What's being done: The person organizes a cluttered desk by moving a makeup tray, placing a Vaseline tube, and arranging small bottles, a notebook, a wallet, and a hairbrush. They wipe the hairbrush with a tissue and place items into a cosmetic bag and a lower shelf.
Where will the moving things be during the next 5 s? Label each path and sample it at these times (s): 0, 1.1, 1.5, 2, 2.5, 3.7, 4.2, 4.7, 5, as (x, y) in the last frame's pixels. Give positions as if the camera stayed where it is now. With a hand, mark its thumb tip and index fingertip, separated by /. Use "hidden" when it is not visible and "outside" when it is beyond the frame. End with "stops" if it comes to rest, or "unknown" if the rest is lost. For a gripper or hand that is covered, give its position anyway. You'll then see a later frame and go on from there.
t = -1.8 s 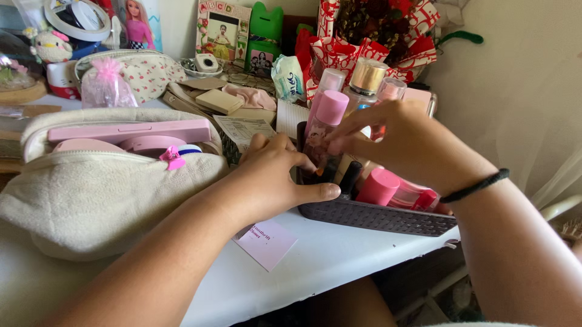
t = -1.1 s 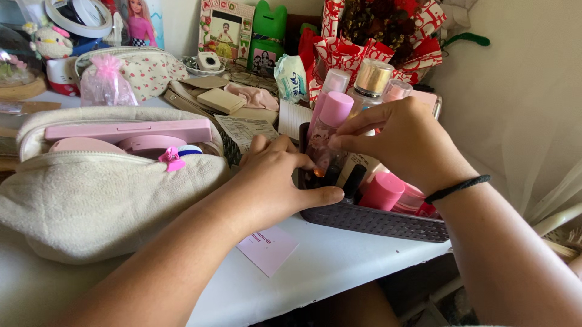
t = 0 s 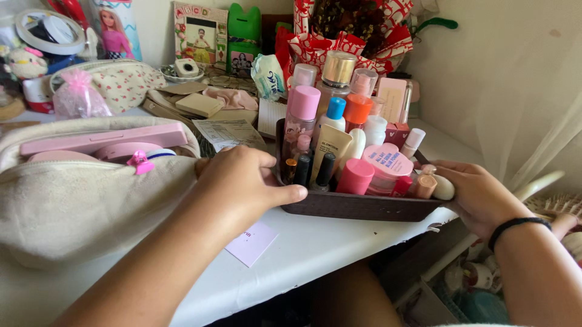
dark brown makeup tray with cosmetics: (362, 180) (394, 175) (412, 171) (412, 171) (412, 171) (407, 168) (426, 144) (437, 129) (436, 120)
white lined spiral notebook: (271, 116) (271, 116) (288, 123) (303, 129) (278, 108) (221, 116) stops
left hand: (305, 193)/(279, 188) (331, 184)/(300, 175) (324, 160)/(320, 142) (291, 118)/(290, 120) (266, 104)/(270, 99) (375, 160)/(364, 148) (385, 141)/(373, 129) (387, 141)/(358, 115) (388, 138)/(370, 109)
right hand: (437, 168)/(424, 167) (475, 178)/(463, 184) (479, 157)/(483, 151) (316, 154)/(310, 135) (274, 170)/(275, 144) (391, 197)/(485, 150) (425, 169)/(488, 133) (432, 162)/(453, 129) (433, 154)/(454, 126)

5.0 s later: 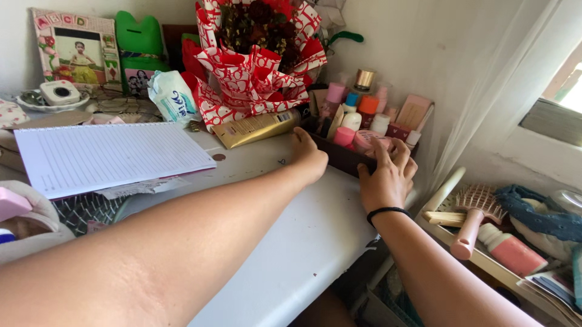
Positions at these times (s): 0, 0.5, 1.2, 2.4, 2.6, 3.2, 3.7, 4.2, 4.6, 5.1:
gold Vaseline tube: (255, 128) (255, 128) (244, 132) (226, 185) (223, 183) (235, 184) stops
beige flap wallet purse: (41, 123) (41, 123) (41, 123) (12, 125) outside (15, 108) (103, 293) (80, 319) outside (52, 210)
left hand: (317, 154)/(296, 126) (323, 135)/(302, 123) (300, 138)/(297, 121) (105, 106)/(84, 107) (43, 73)/(26, 76) (28, 85)/(35, 81) (177, 178)/(177, 174) (175, 211)/(175, 208) (177, 216)/(179, 214) (151, 158)/(153, 145)
right hand: (360, 170)/(374, 141) (365, 169)/(387, 137) (361, 164)/(407, 144) (232, 188)/(242, 143) (225, 193)/(239, 151) (188, 171)/(184, 166) (231, 186)/(218, 190) (224, 195)/(215, 202) (225, 202)/(213, 206) (273, 141)/(251, 137)

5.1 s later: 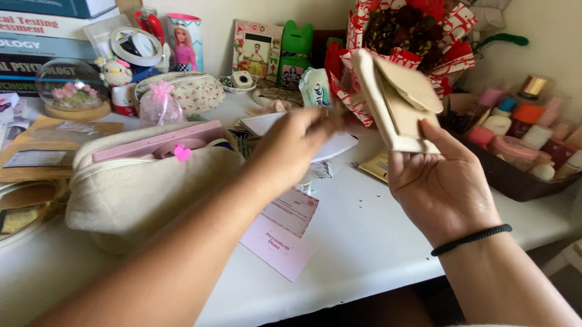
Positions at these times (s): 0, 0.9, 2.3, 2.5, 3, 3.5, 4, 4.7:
gold Vaseline tube: (376, 165) (376, 165) (376, 165) (376, 165) (393, 166) (406, 151) (430, 117) (439, 91)
beige flap wallet purse: (400, 102) (460, 73) (470, 87) (475, 98) stops
left hand: (349, 118)/(338, 114) (415, 89)/(412, 69) (428, 115)/(428, 112) (421, 116)/(422, 113) (429, 147)/(421, 126) (425, 177)/(397, 133) (423, 77)/(419, 110) (410, 160)/(409, 137)
right hand: (431, 121)/(412, 116) (504, 150)/(475, 160) (490, 149)/(471, 144) (489, 144)/(466, 140) (489, 145)/(469, 146) (495, 146)/(467, 151) (414, 139)/(427, 121) (416, 136)/(429, 130)

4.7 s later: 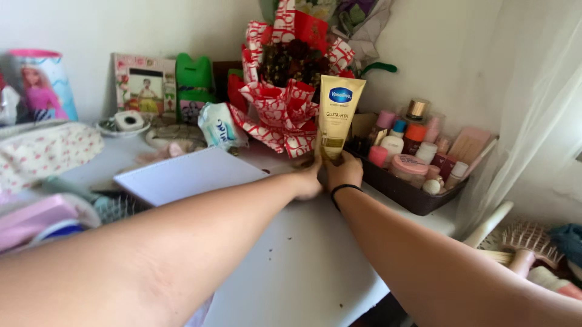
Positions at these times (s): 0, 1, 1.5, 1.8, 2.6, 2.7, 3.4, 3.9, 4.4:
cream fabric cosmetic bag: (41, 218) (41, 218) (41, 218) (41, 218) outside outside (317, 177) (344, 184) (344, 167)
left hand: (320, 183)/(318, 159) (313, 179)/(314, 173) (125, 156)/(146, 154) outside outside outside (296, 129)/(296, 129) (337, 164)/(342, 178) (334, 135)/(320, 143)
right hand: (324, 158)/(335, 151) (323, 155)/(330, 144) (301, 154)/(302, 145) (142, 203)/(133, 192) (57, 198)/(51, 188) (81, 180)/(75, 167) (353, 184)/(360, 178) (351, 205)/(389, 185) (323, 193)/(367, 174)

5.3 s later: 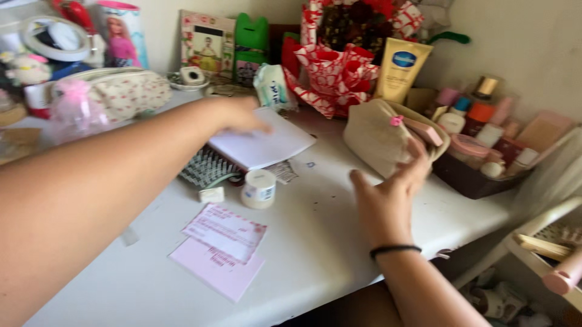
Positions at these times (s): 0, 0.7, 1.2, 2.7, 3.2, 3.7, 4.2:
white lined spiral notebook: (266, 144) (200, 111) (194, 122) stops
small white cream jar: (259, 189) (308, 178) (406, 171) (449, 182) (445, 181) (448, 187) (448, 187)
left hand: (274, 136)/(259, 115) (179, 97)/(169, 97) (324, 136)/(314, 111) (404, 174)/(411, 125) (402, 168)/(412, 122) (360, 190)/(366, 139) (7, 192)/(5, 160)
right hand: (352, 171)/(412, 137) (303, 166)/(300, 154) (422, 158)/(415, 152) (436, 188)/(445, 173) (446, 185)/(442, 174) (369, 172)/(374, 150) (182, 188)/(179, 165)

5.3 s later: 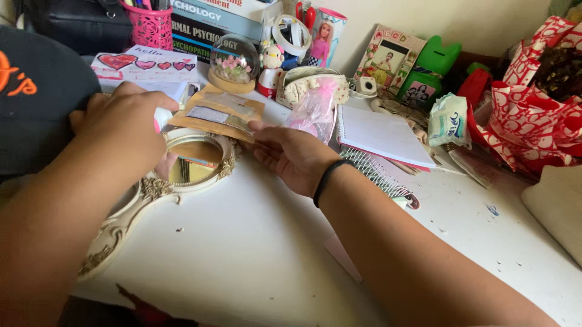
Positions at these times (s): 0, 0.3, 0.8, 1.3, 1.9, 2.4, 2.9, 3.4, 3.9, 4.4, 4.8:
white pill bottle with pink label: (161, 120) (172, 120) (287, 170) (396, 194) (534, 199) (493, 201) stops
brown paper envelope with labels: (218, 114) (232, 125) (346, 170) (487, 202) outside outside outside outside outside outside outside
left hand: (166, 170)/(172, 109) (172, 167)/(180, 106) (301, 173)/(296, 137) (401, 185)/(386, 154) (536, 212)/(543, 187) (500, 208)/(503, 175) outside/(577, 219) outside outside outside outside
right hand: (257, 131)/(252, 128) (272, 143)/(264, 138) (356, 175)/(344, 175) (510, 228)/(496, 221) outside (563, 266)/(547, 251) outside outside outside outside outside

